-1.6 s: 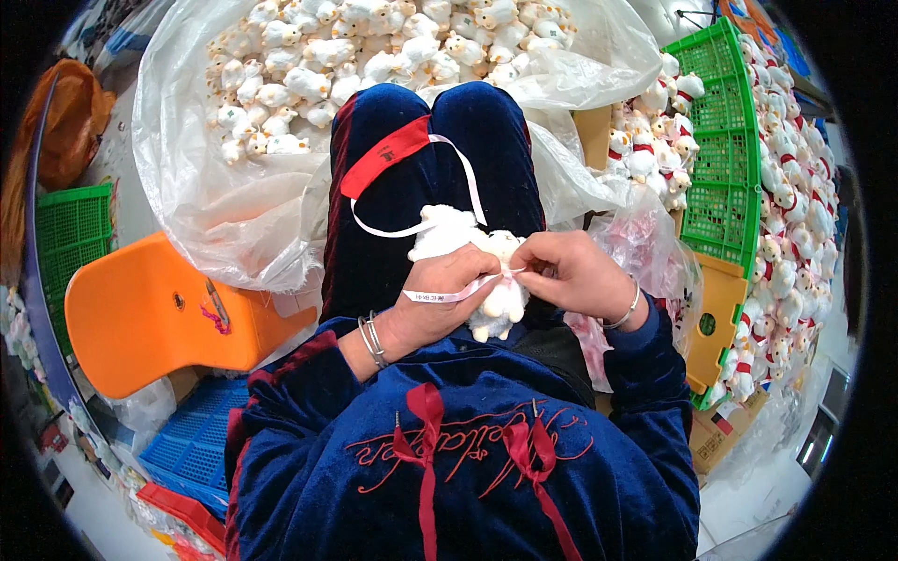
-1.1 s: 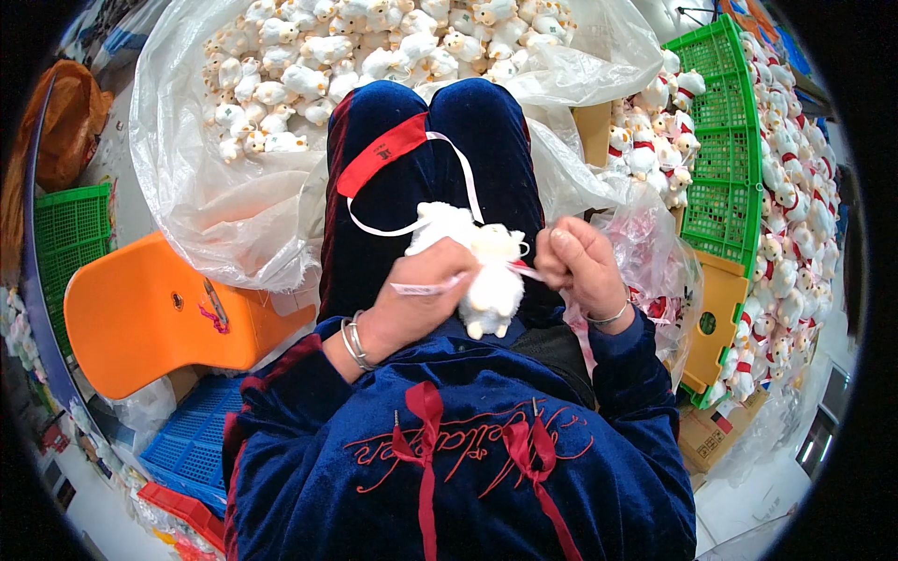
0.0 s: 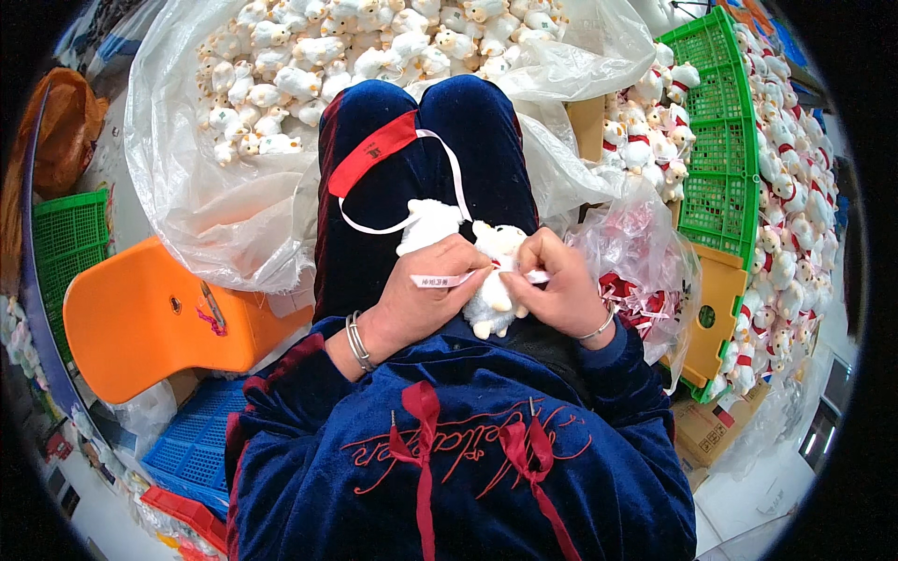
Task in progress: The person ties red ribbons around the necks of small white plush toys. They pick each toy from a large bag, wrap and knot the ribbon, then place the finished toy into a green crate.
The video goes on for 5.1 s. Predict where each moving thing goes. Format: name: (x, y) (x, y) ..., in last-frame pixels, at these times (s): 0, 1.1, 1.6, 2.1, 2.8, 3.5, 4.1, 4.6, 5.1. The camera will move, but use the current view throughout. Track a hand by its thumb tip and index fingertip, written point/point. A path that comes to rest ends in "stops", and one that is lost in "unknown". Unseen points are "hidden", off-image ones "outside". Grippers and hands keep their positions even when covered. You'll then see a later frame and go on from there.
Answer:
red bib with pale pink ribbon ties: (500, 271) (511, 268) (499, 262) (497, 263) (511, 268) (509, 265) (515, 265) (518, 264) (522, 269)
left hand: (484, 275)/(485, 269) (500, 279)/(498, 270) (490, 277)/(487, 270) (491, 275)/(489, 263) (499, 273)/(498, 265) (498, 275)/(500, 267) (499, 275)/(503, 266) (501, 280)/(508, 271) (514, 286)/(511, 280)
right hand: (509, 271)/(522, 268) (514, 269)/(518, 264) (509, 268)/(504, 266) (504, 261)/(505, 265) (525, 270)/(523, 288) (511, 270)/(508, 261) (528, 274)/(521, 269) (520, 258)/(519, 254) (528, 266)/(528, 266)

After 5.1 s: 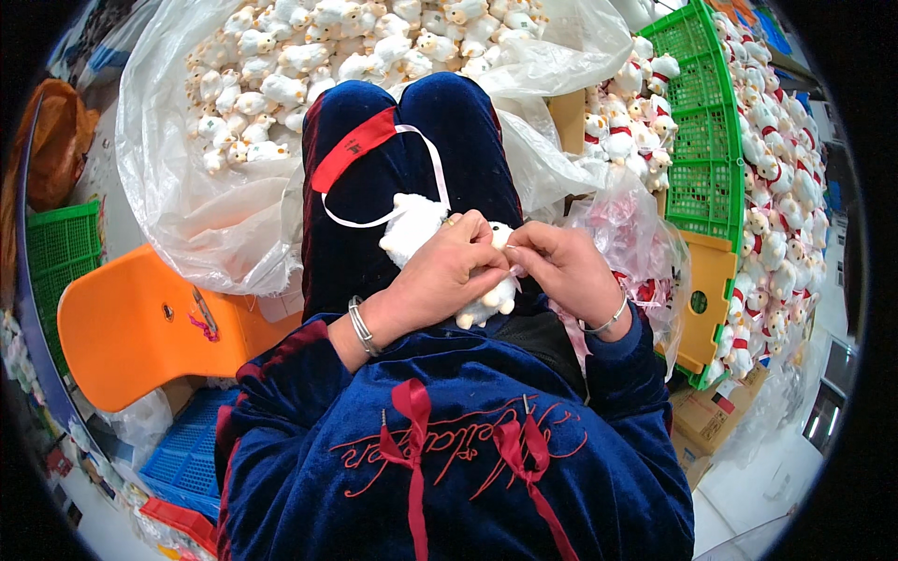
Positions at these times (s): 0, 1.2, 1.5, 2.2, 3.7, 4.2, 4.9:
left hand: (500, 275)/(497, 270) (495, 261)/(487, 260) (493, 265)/(485, 263) (487, 271)/(490, 260) (485, 276)/(480, 268) (486, 276)/(479, 268) (478, 274)/(472, 265)
right hand: (513, 255)/(513, 255) (507, 269)/(516, 264) (501, 264)/(512, 260) (497, 269)/(507, 260) (521, 286)/(524, 282) (511, 271)/(509, 268) (516, 282)/(520, 273)

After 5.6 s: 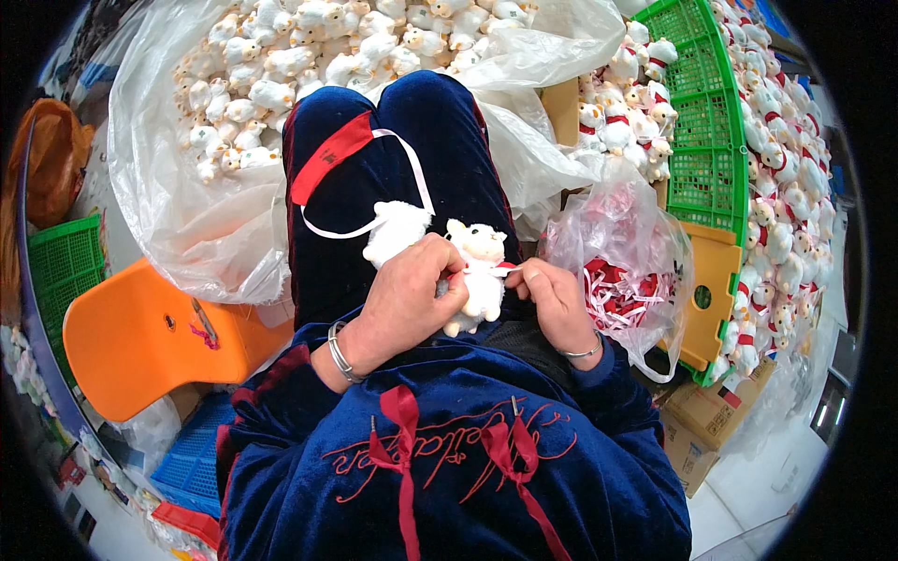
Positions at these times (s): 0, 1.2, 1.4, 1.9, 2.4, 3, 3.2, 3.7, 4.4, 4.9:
small white plush alpaca: (477, 278) (466, 201) (413, 153) (390, 149) (382, 150) (385, 149) (388, 148) (396, 150) stops
red bib with pale pink ribbon ties: (492, 269) (471, 219) (420, 167) (394, 160) (386, 159) (386, 155) (393, 154) (403, 158) stops
left hand: (459, 281)/(451, 271) (463, 242)/(425, 207) (418, 185)/(390, 169) (378, 169)/(370, 165) (360, 151)/(364, 172) (358, 152)/(364, 166) (373, 156)/(376, 170) (382, 162)/(383, 166) (384, 153)/(388, 159) (375, 153)/(379, 163)
right hand: (521, 267)/(510, 281) (491, 237)/(500, 202) (436, 176)/(447, 155) (407, 141)/(420, 157) (398, 150)/(415, 160) unknown

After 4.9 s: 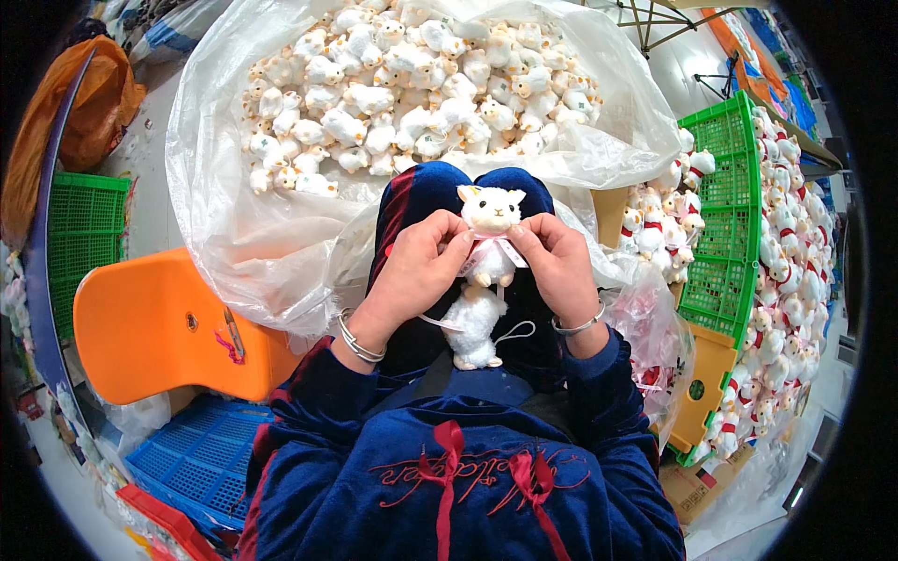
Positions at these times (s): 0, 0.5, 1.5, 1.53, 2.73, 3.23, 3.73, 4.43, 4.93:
small white plush alpaca: (490, 236) (495, 234) (497, 235) (496, 235) (489, 245) (497, 235) (495, 228) (537, 241) (534, 251)
red bib with pale pink ribbon ties: (490, 240) (497, 239) (500, 244) (499, 244) (495, 254) (497, 242) (492, 232) (537, 245) (539, 256)
left hand: (469, 235)/(467, 243) (493, 243)/(469, 246) (485, 241)/(473, 252) (485, 242)/(473, 251) (497, 253)/(486, 227) (489, 268)/(475, 215) (494, 269)/(468, 228) (521, 293)/(506, 263) (517, 250)/(514, 251)
right hand: (513, 229)/(510, 240) (508, 247)/(512, 257) (510, 240)/(519, 246) (511, 239)/(519, 247) (505, 272)/(512, 275) (524, 254)/(521, 253) (492, 274)/(516, 225) (519, 288)/(552, 238) (516, 300)/(551, 248)

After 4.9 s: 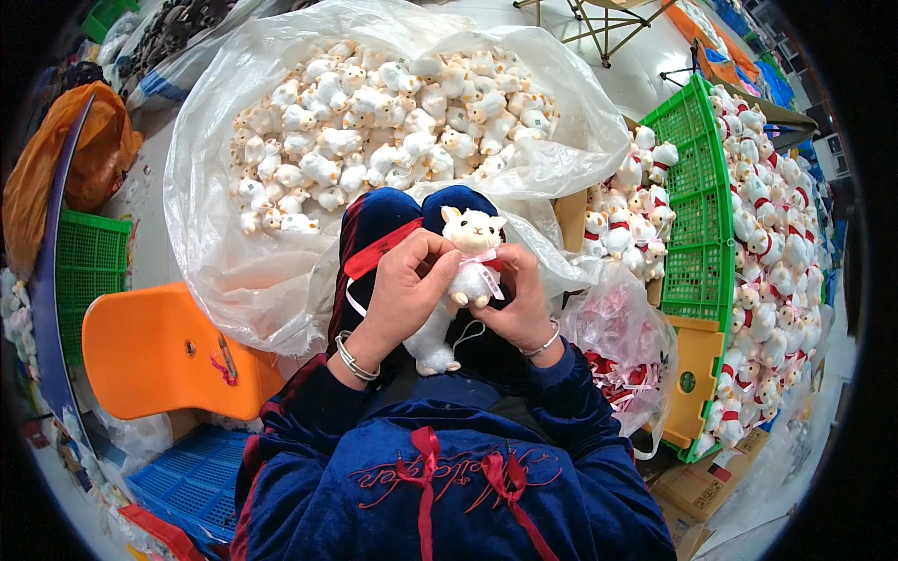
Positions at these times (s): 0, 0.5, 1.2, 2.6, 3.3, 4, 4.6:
small white plush alpaca: (473, 257) (471, 261) (644, 224) hidden hidden hidden hidden
red bib with pale pink ribbon ties: (478, 261) (478, 265) (645, 215) hidden hidden hidden hidden
small white plush alpaca: (432, 341) (432, 341) (432, 341) (424, 328) (432, 321) (431, 324) (449, 313)
red bib with pale pink ribbon ties: (382, 248) (382, 248) (409, 229) (390, 242) (396, 255) (423, 260) (463, 287)
left hand: (453, 257)/(452, 258) (450, 254)/(450, 259) (400, 244)/(406, 246) (367, 247)/(365, 246) (382, 265)/(381, 244) (408, 277)/(402, 271) (436, 338)/(444, 304)
right hand: (466, 306)/(490, 252) (471, 310)/(463, 259) (620, 239)/(661, 218) (426, 363)/(443, 332) (443, 344)/(450, 301) (442, 364)/(452, 307) (446, 344)/(473, 305)

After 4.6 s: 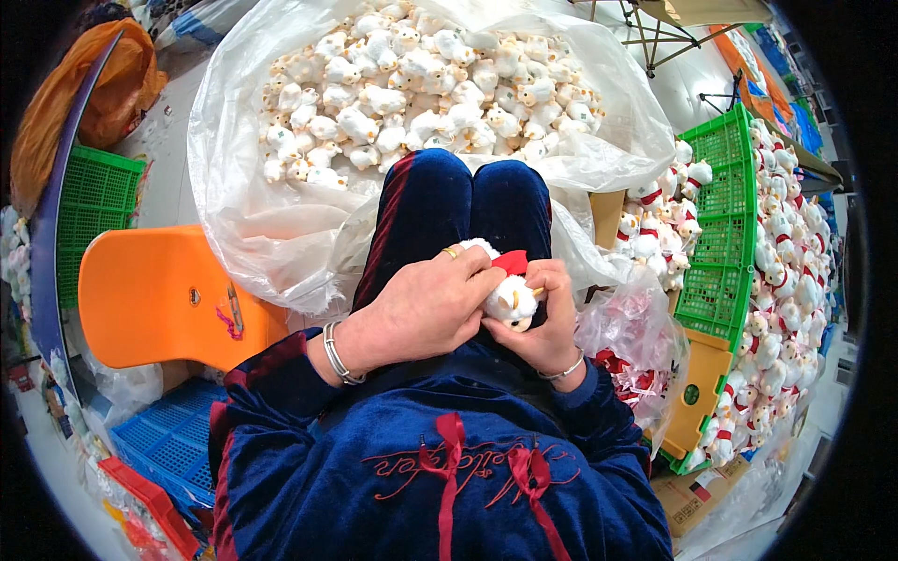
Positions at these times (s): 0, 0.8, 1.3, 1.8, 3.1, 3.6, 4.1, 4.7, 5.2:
small white plush alpaca: (500, 288) (476, 287) (474, 279) (498, 266) (454, 283) (454, 286) (474, 293) (485, 289) (491, 272)
red bib with pale pink ribbon ties: (509, 264) (437, 284) (442, 277) (468, 268) (487, 280) (486, 284) (505, 296) (507, 287) (512, 271)
left hand: (480, 312)/(495, 277) (477, 297)/(480, 262) (478, 281)/(478, 262) (498, 285)/(490, 264) (449, 277)/(451, 260) (450, 281)/(453, 264) (467, 296)/(474, 275) (482, 296)/(488, 275) (488, 283)/(491, 262)
right hand: (485, 320)/(523, 283) (500, 276)/(498, 271) (494, 288)/(504, 282) (491, 288)/(496, 261) outside/(662, 559) outside (698, 325)/(619, 279) (660, 302)/(606, 274) (610, 238)/(610, 242)

